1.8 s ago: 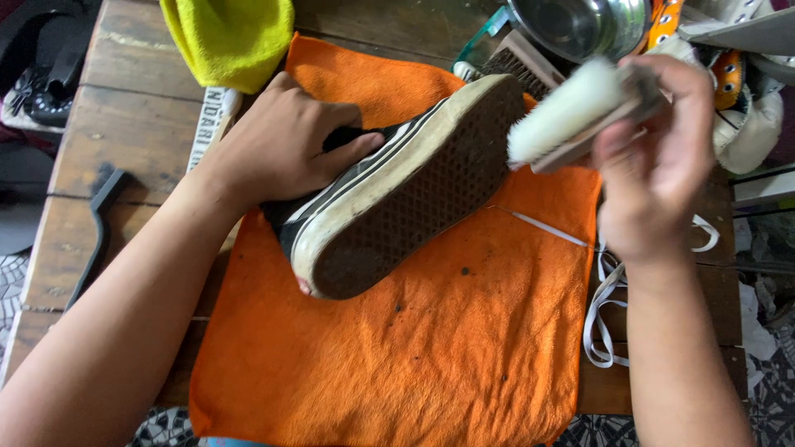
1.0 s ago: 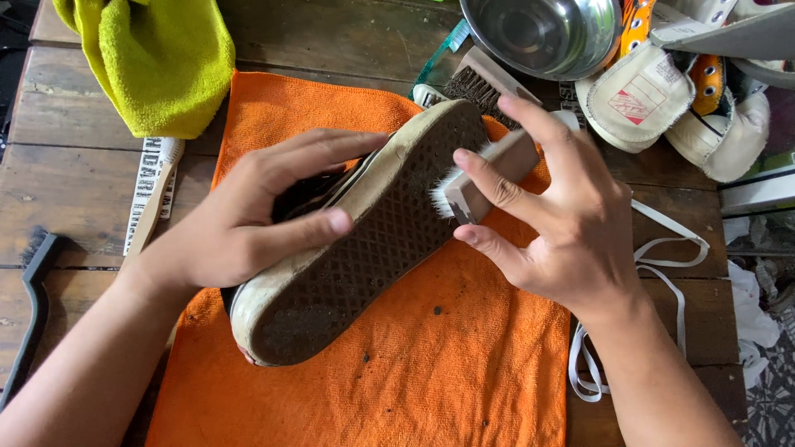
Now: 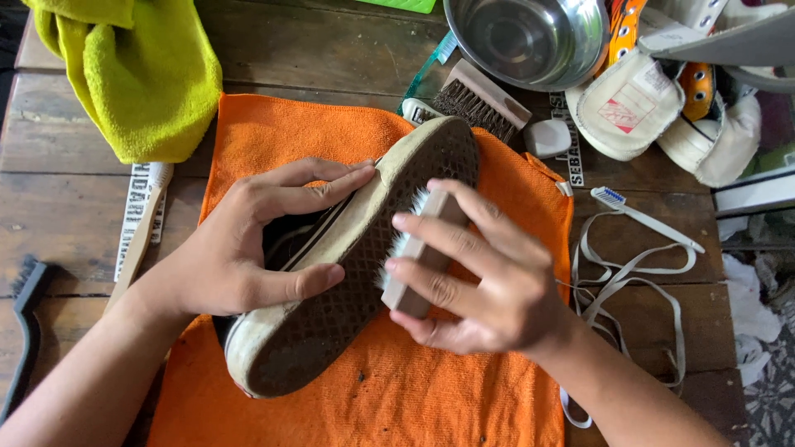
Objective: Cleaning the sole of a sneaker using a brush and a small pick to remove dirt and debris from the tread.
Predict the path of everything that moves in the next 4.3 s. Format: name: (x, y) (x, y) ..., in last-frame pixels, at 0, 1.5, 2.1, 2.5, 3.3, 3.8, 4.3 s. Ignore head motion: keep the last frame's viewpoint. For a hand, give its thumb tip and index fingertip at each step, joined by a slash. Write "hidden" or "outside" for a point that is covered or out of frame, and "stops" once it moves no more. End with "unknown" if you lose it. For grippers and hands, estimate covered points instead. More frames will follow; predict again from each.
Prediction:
wooden block brush with white bristles: (417, 248) (470, 193) (472, 191) (472, 192) (443, 207) (459, 188) (443, 205)
right hand: (391, 317)/(396, 260) (454, 234)/(473, 165) (460, 233)/(478, 162) (459, 235)/(477, 161) (424, 262)/(452, 185) (442, 225)/(469, 156) (426, 257)/(457, 176)

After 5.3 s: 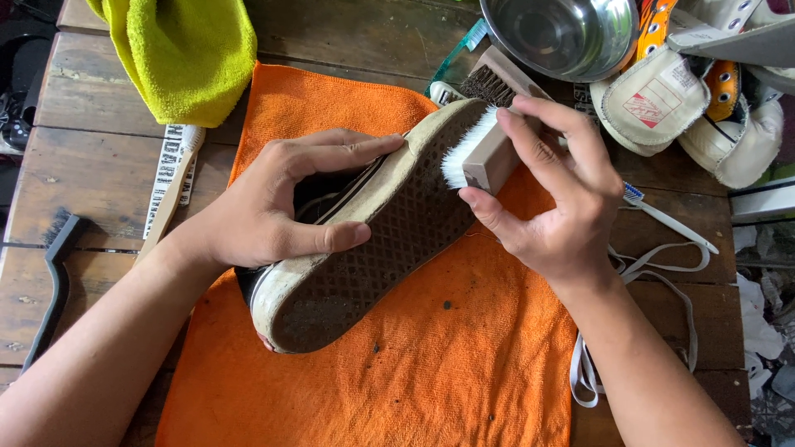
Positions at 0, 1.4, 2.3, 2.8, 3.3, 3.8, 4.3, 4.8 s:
wooden block brush with white bristles: (484, 151) (462, 169) (460, 225) (490, 184) (433, 228) (479, 160) (454, 193) (449, 188)
right hand: (470, 189)/(500, 115) (445, 211)/(483, 144) (436, 279)/(472, 222) (467, 228)/(510, 174) (402, 288)/(441, 218) (455, 200)/(500, 140) (431, 234)/(471, 183) (426, 226)/(463, 186)

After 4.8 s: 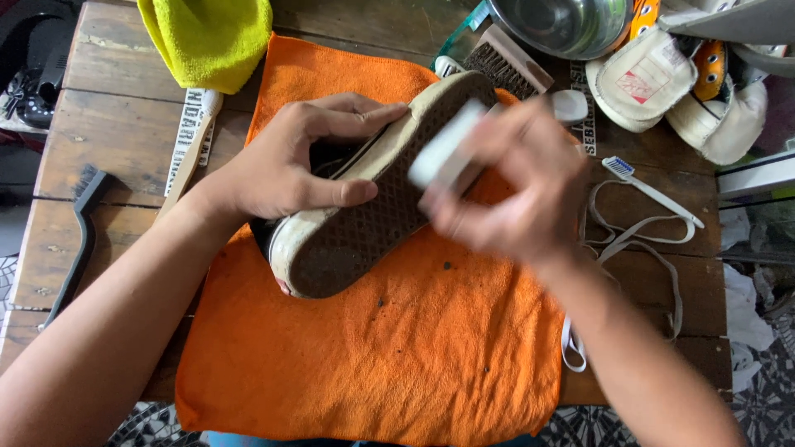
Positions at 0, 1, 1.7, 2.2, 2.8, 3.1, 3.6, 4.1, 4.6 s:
wooden block brush with white bristles: (451, 150) (410, 210) (416, 213) (499, 138) (613, 105) (540, 176) (604, 92) (549, 10) (550, 5)
right hand: (429, 185)/(464, 149) (380, 265)/(418, 207) (384, 274)/(425, 212) (481, 188)/(518, 124) (696, 76)/(611, 51) (523, 208)/(531, 160) (604, 103)/(618, 59) outside outside/(559, 1)

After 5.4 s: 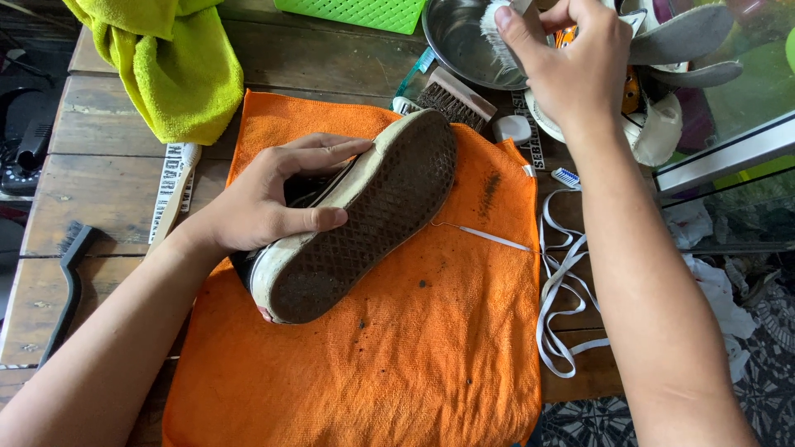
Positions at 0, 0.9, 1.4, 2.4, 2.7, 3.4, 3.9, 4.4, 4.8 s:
wooden block brush with white bristles: (509, 32) (531, 69) (545, 141) (395, 215) (371, 226) (340, 261) (374, 221) (342, 295) (352, 279)
left hand: (345, 221)/(371, 147) (345, 219)/(371, 148) (346, 220)/(370, 146) (342, 191)/(375, 148) stops
right hand: (501, 12)/(538, 34) (530, 46)/(551, 83) (601, 139)/(552, 137) (379, 273)/(411, 202) (346, 292)/(383, 216) (311, 323)/(345, 254) (346, 272)/(384, 215) (316, 348)/(350, 297) (331, 331)/(363, 283)

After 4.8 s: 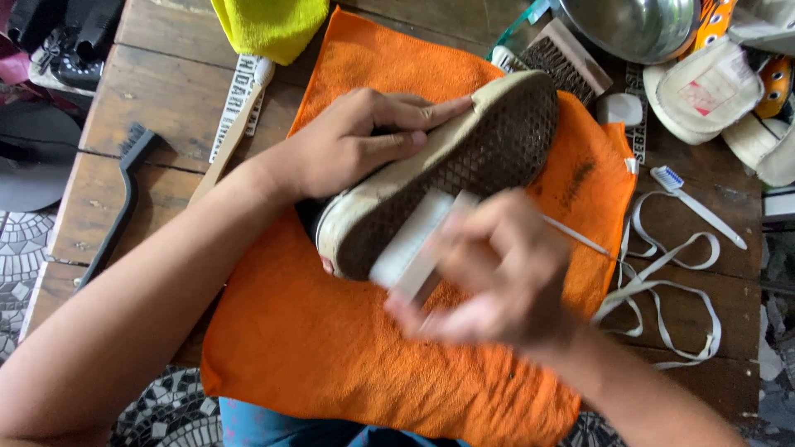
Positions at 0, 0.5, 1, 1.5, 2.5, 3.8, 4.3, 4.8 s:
wooden block brush with white bristles: (422, 245) (441, 203) (440, 187) (401, 235) (426, 241) (529, 113) (485, 176) (548, 147)
right hand: (389, 294)/(435, 252) (394, 251)/(452, 207) (395, 239)/(454, 189) (360, 295)/(418, 237) (385, 294)/(441, 246) (503, 145)/(549, 103) (448, 230)/(499, 179) (520, 190)/(569, 144)

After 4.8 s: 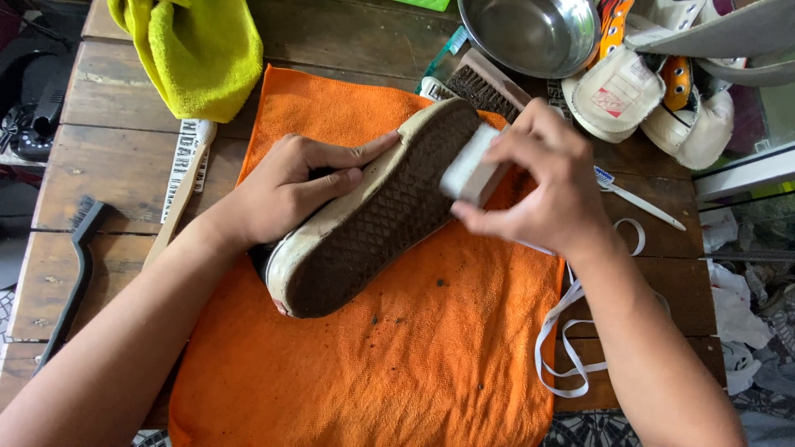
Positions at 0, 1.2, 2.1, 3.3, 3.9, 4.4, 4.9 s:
wooden block brush with white bristles: (477, 166) (427, 232) (450, 157) (470, 182) (475, 190) (579, 131) (516, 187)
right hand: (460, 209)/(493, 162) (413, 274)/(442, 224) (429, 184)/(463, 154) (456, 231)/(490, 169) (457, 237)/(490, 178) (628, 146)/(605, 111) (506, 226)/(521, 183)

